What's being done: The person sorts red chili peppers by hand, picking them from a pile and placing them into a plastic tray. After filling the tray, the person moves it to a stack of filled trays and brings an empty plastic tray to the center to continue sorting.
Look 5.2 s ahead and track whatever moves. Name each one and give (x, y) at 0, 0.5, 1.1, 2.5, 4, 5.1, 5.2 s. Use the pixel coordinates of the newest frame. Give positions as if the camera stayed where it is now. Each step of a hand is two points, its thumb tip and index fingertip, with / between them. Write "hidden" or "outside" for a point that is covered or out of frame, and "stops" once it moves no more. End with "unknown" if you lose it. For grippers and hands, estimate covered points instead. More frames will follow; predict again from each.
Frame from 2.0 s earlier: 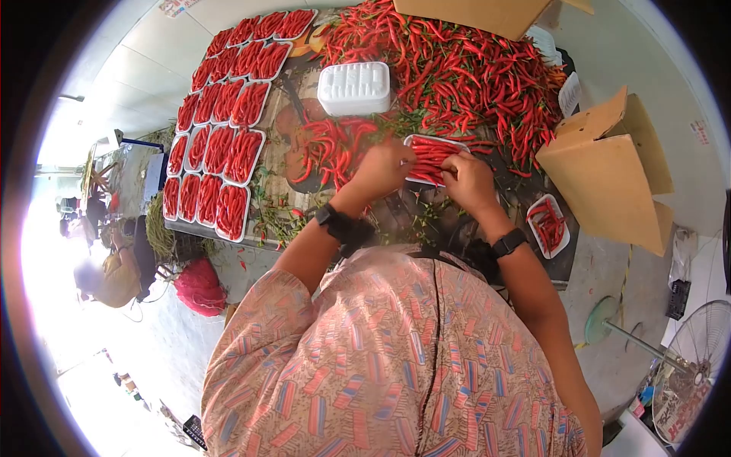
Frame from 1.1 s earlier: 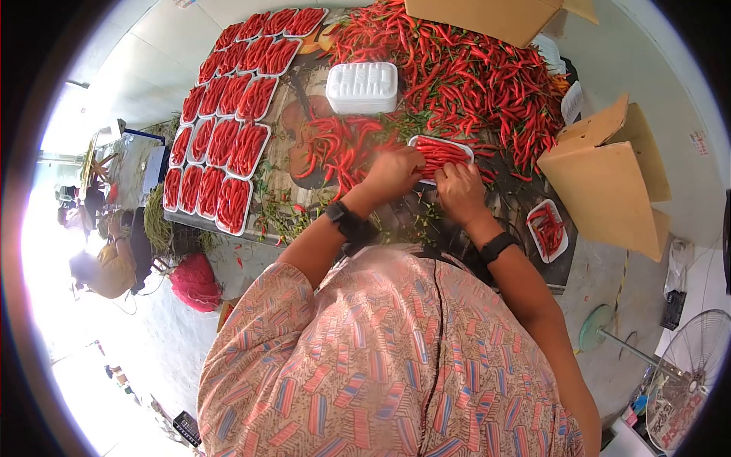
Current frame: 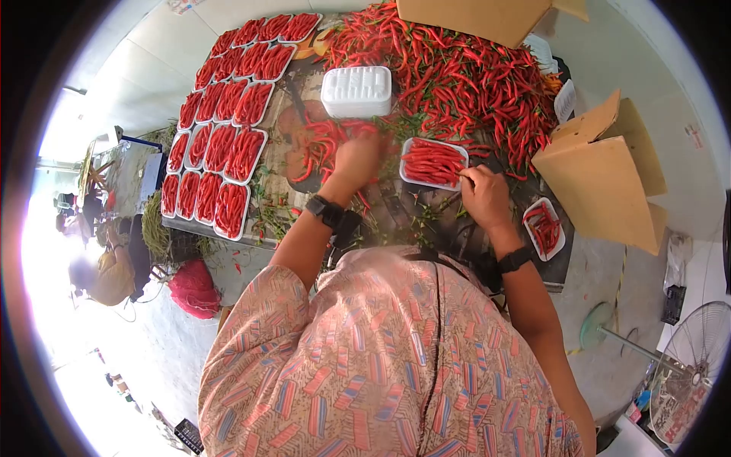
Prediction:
red chili pepper: hidden (411, 155) (424, 149) (425, 159) (430, 176) stops
left hand: (388, 148)/(385, 139) (405, 157)/(403, 149) (412, 164)/(410, 157) (416, 174)/(415, 179) (417, 179)/(413, 177) (421, 180)/(421, 176) (422, 179)/(423, 175)
right hand: (463, 176)/(463, 178) (421, 161)/(421, 156) (431, 151)/(423, 145) (430, 162)/(419, 158) (441, 188)/(441, 185) stops

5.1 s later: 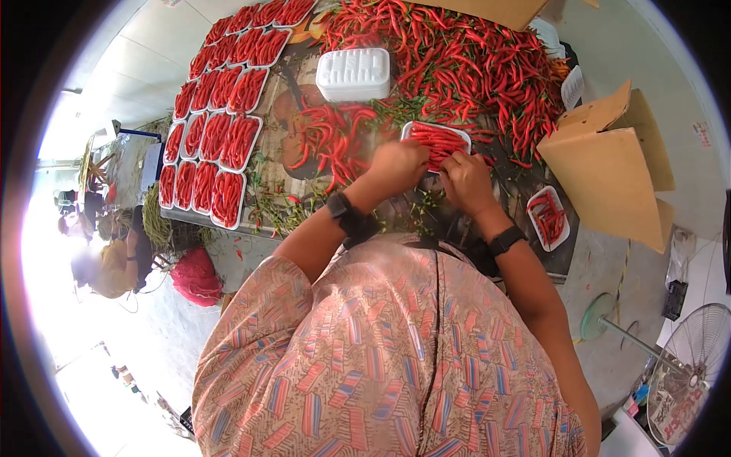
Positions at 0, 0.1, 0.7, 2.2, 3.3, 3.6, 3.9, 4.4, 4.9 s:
red chili pepper: hidden hidden hidden hidden hidden (394, 184) (419, 178) (436, 161) (441, 160)
left hand: (421, 165)/(421, 161) (422, 164)/(423, 160) (367, 144)/(360, 142) (370, 163)/(366, 158) (379, 187)/(387, 170) (382, 175)/(386, 157) (410, 179)/(411, 170) (420, 155)/(419, 148) (439, 153)/(439, 151)
right hand: (445, 173)/(445, 169) (444, 173)/(446, 169) (474, 162)/(478, 164) (441, 170)/(446, 169) (416, 190)/(423, 184) (402, 196)/(397, 186) (431, 186)/(427, 183) (455, 170)/(453, 161) (449, 165)/(453, 152)

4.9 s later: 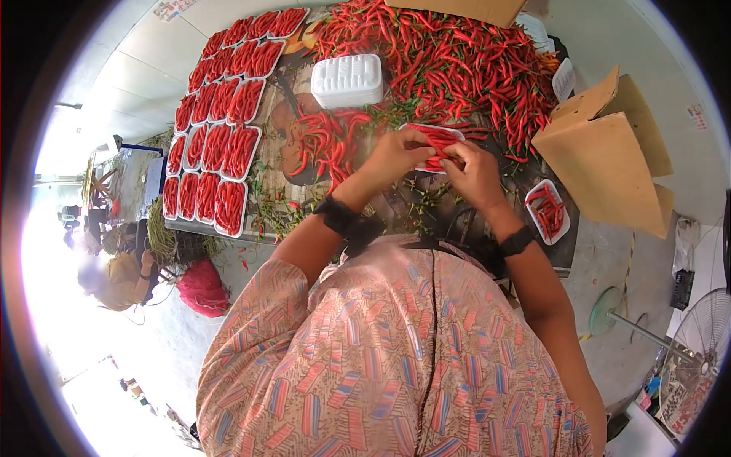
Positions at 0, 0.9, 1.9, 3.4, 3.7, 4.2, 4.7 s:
left hand: (433, 152)/(433, 150) (412, 161)/(415, 155) (416, 158)/(420, 155) (395, 139)/(396, 134) (404, 149)/(404, 145) (409, 155)/(406, 148) (412, 141)/(414, 133)
right hand: (444, 163)/(447, 150) (448, 171)/(449, 164) (444, 169)/(444, 165) (414, 158)/(412, 152) (411, 155)/(409, 150) (411, 159)/(411, 165) (426, 155)/(419, 151)

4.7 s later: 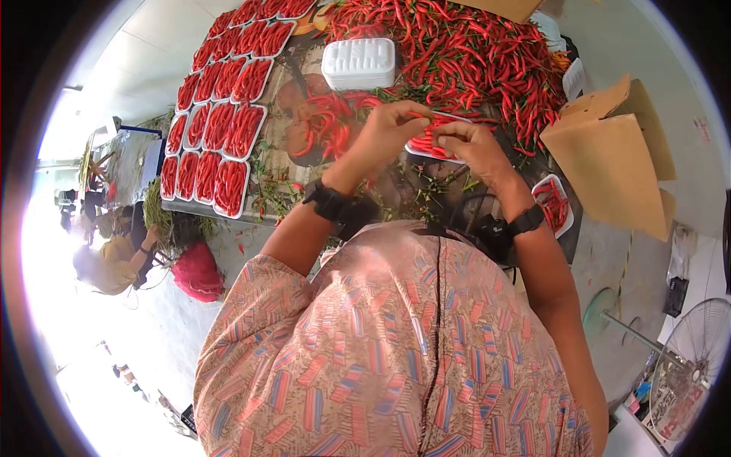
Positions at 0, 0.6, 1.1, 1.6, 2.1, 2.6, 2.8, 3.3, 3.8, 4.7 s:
red chili pepper: (432, 127) (454, 119) (451, 123) (448, 127) hidden hidden hidden hidden hidden hidden
left hand: (426, 125)/(428, 118) (441, 119)/(441, 114) (437, 124)/(434, 119) (428, 135)/(433, 133) (431, 141)/(435, 140) (431, 140)/(434, 139) (431, 140)/(435, 139) (385, 123)/(382, 116) (362, 143)/(355, 138) (382, 119)/(378, 121)
right hand: (439, 140)/(432, 136) (462, 129)/(461, 119) (465, 142)/(466, 134) (461, 146)/(463, 141) (459, 144)/(460, 141) (457, 141)/(457, 137) (456, 142)/(456, 139) (463, 139)/(463, 137) (457, 140)/(457, 137) (395, 149)/(390, 142)

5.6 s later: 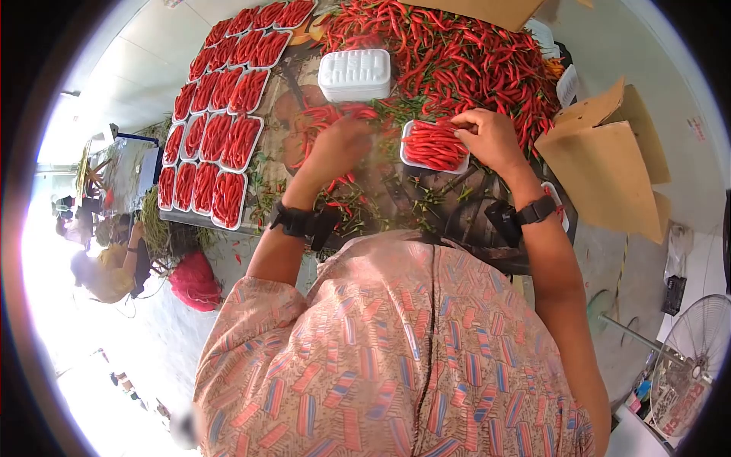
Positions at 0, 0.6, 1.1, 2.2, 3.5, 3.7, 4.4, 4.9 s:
left hand: (370, 141)/(369, 133) (424, 138)/(437, 133) (419, 135)/(419, 133) (433, 148)/(438, 143) (423, 139)/(426, 130) (423, 140)/(427, 130) (424, 137)/(427, 133) (388, 123)/(390, 117)
right hand: (458, 133)/(454, 121) (438, 145)/(440, 138) (456, 144)/(457, 136) (461, 148)/(457, 144) (451, 145)/(452, 142) (455, 145)/(454, 142) (464, 149)/(463, 144) (472, 144)/(472, 139)

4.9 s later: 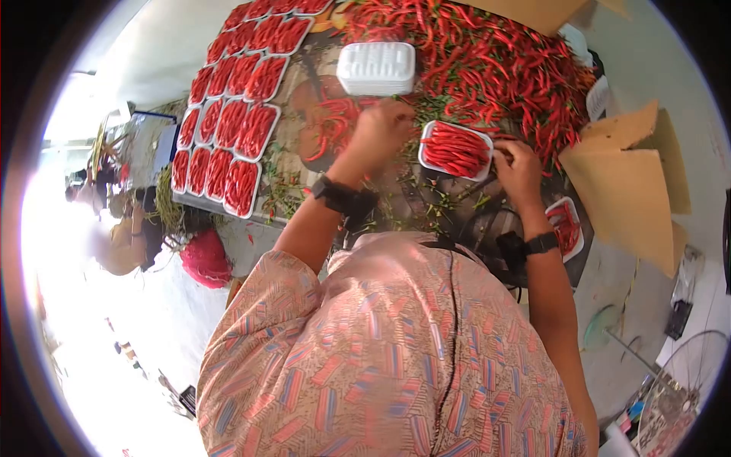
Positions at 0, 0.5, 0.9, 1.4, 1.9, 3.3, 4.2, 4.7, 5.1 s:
red chili pepper: hidden hidden hidden (430, 162) (430, 160) (461, 147) (458, 146) hidden hidden
left hand: (407, 124)/(410, 117) (365, 143)/(352, 138) (363, 143)/(358, 137) (416, 169)/(420, 159) (418, 169)/(420, 162) (441, 147)/(446, 142) (445, 149)/(444, 148) (433, 149)/(435, 145) (433, 144)/(434, 145)
right hand: (494, 153)/(494, 147) (494, 156)/(497, 156) (489, 163)/(490, 156) (442, 165)/(437, 155) (436, 165)/(438, 161) (476, 146)/(476, 143) (467, 157)/(468, 151) (466, 154)/(467, 158) (463, 154)/(466, 158)

